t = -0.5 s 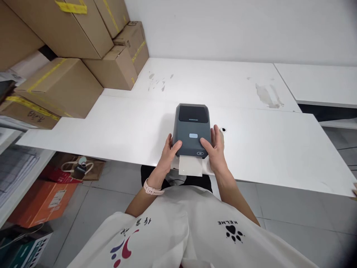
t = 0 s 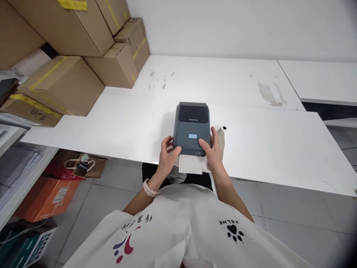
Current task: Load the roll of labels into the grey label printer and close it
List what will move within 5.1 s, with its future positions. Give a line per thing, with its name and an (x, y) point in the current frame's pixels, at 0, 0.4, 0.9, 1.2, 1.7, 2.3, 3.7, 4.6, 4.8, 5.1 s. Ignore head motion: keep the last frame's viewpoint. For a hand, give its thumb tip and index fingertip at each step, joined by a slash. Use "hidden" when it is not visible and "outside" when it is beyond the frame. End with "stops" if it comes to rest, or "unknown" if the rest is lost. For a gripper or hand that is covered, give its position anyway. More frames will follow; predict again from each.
grey label printer: (192, 130) (191, 129) (191, 129) (191, 129) (194, 127) (193, 111) stops
large white label roll: (191, 124) (191, 124) (191, 124) (191, 124) (191, 124) (191, 124) (219, 107) stops
small white label roll: (223, 130) (223, 130) (223, 130) (223, 130) (223, 130) (223, 130) (223, 130) (188, 121) (187, 126) (188, 126)
left hand: (179, 149)/(172, 140) (192, 165)/(184, 171) (171, 152)/(172, 156) (176, 147)/(172, 134) (169, 140)/(171, 125) (179, 130)/(177, 115) (178, 130)/(177, 115) (178, 130)/(177, 115) (179, 130)/(178, 115) (182, 129)/(178, 115)
right hand: (200, 139)/(213, 127) (200, 139)/(212, 126) (190, 146)/(190, 136) (197, 150)/(206, 133) (210, 144)/(218, 125) (212, 68)/(232, 37) (216, 110)/(223, 97) (190, 122)/(185, 119) (189, 128)/(185, 124) (189, 149)/(185, 142)

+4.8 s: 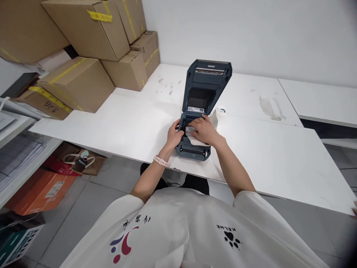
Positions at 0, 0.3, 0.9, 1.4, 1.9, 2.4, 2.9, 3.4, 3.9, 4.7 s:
grey label printer: (197, 115) (197, 115) (197, 115) (197, 115) (197, 115) (194, 135) (196, 134) (195, 134) (195, 134) (198, 115)
left hand: (182, 133)/(182, 119) (186, 132)/(182, 119) (187, 130)/(182, 119) (188, 130)/(182, 119) (191, 155)/(176, 139) unknown
right hand: (192, 132)/(189, 128) (192, 152)/(188, 145) (197, 152)/(190, 150) (196, 153)/(189, 151) (252, 71)/(231, 67) (214, 135)/(204, 130) (207, 146)/(199, 138) (202, 147)/(197, 139) (194, 151)/(196, 140) (240, 55)/(236, 43)

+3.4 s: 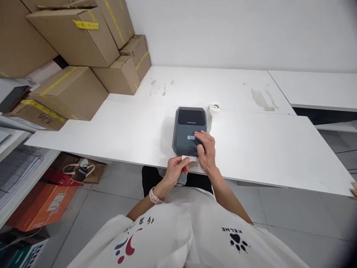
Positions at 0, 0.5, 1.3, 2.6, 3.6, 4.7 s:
grey label printer: (190, 132) (190, 132) (192, 113) stops
large white label roll: (214, 110) (214, 110) (214, 110) (214, 110) (219, 109) (190, 125)
small white label roll: (190, 129) (190, 129) (190, 129) (229, 129) hidden (223, 132)
left hand: (191, 156)/(191, 164) (170, 151)/(176, 159) (184, 129)/(178, 119) (178, 131)/(179, 118) stops
right hand: (198, 144)/(193, 136) (191, 148)/(192, 138) (224, 50)/(221, 39) (227, 133)/(226, 127) (208, 115)/(204, 106) (182, 150)/(180, 140)

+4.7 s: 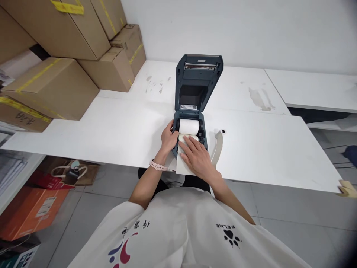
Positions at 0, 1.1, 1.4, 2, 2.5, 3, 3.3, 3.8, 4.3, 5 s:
grey label printer: (191, 114) (191, 116) (192, 134) (191, 133) (191, 134) (191, 134) (190, 134) (194, 128) (191, 113) (191, 113)
left hand: (177, 133)/(177, 119) (184, 150)/(172, 137) (164, 141)/(166, 135) (180, 145)/(174, 136) (185, 165)/(182, 170) (175, 161)/(177, 169) (175, 152)/(171, 140) (173, 139)/(172, 125) (176, 133)/(174, 124) (175, 133)/(174, 126)
right hand: (181, 154)/(179, 143) (243, 56)/(210, 65) (208, 133)/(198, 123) (199, 146)/(206, 130) (199, 143)/(207, 130) (191, 148)/(189, 143) (196, 152)/(201, 138) (211, 142)/(218, 124) (211, 77)/(228, 53) (186, 136)/(181, 121)

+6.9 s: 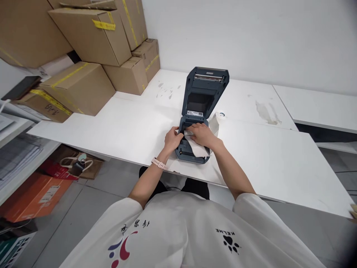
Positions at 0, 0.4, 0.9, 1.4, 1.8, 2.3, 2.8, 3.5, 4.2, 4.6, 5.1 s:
grey label printer: (197, 118) (197, 118) (197, 118) (197, 118) (197, 118) (197, 118) (194, 136) (194, 136) (194, 136) (197, 133) (197, 118)
left hand: (181, 135)/(180, 129) (186, 134)/(182, 128) (186, 135)/(182, 128) (187, 135)/(182, 128) (187, 135)/(182, 128) (191, 149)/(178, 135) (173, 140)/(172, 136) (181, 157)/(179, 164) (172, 147)/(175, 144) (181, 134)/(179, 125) (185, 135)/(181, 122)
right hand: (192, 137)/(187, 132) (190, 156)/(188, 149) (182, 167)/(186, 147) (180, 169)/(185, 148) (179, 169)/(185, 148) (236, 86)/(234, 74) (212, 138)/(204, 126) (203, 147)/(201, 139) (198, 153)/(199, 143) (214, 127)/(232, 105) (207, 112)/(203, 107)

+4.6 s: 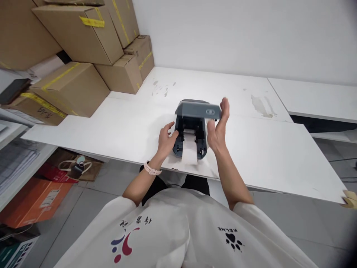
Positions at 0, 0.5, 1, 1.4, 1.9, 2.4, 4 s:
grey label printer: (192, 129) (193, 114) stops
large white label roll: (216, 113) (216, 113) (216, 113) (216, 113) (216, 113) (222, 114) (191, 126)
small white label roll: (190, 133) (190, 133) (190, 133) (234, 135) (226, 132) hidden hidden
left hand: (177, 130)/(175, 122) (181, 131)/(177, 119) (176, 132)/(175, 118) (176, 131)/(176, 118) (177, 131)/(176, 117) (177, 132)/(176, 118) (185, 144)/(174, 133)
right hand: (209, 122)/(226, 98) (202, 107)/(197, 102) (188, 136)/(181, 130) (233, 138)/(230, 132) (223, 123)/(225, 109) (210, 115)/(209, 106) (212, 116)/(213, 102)

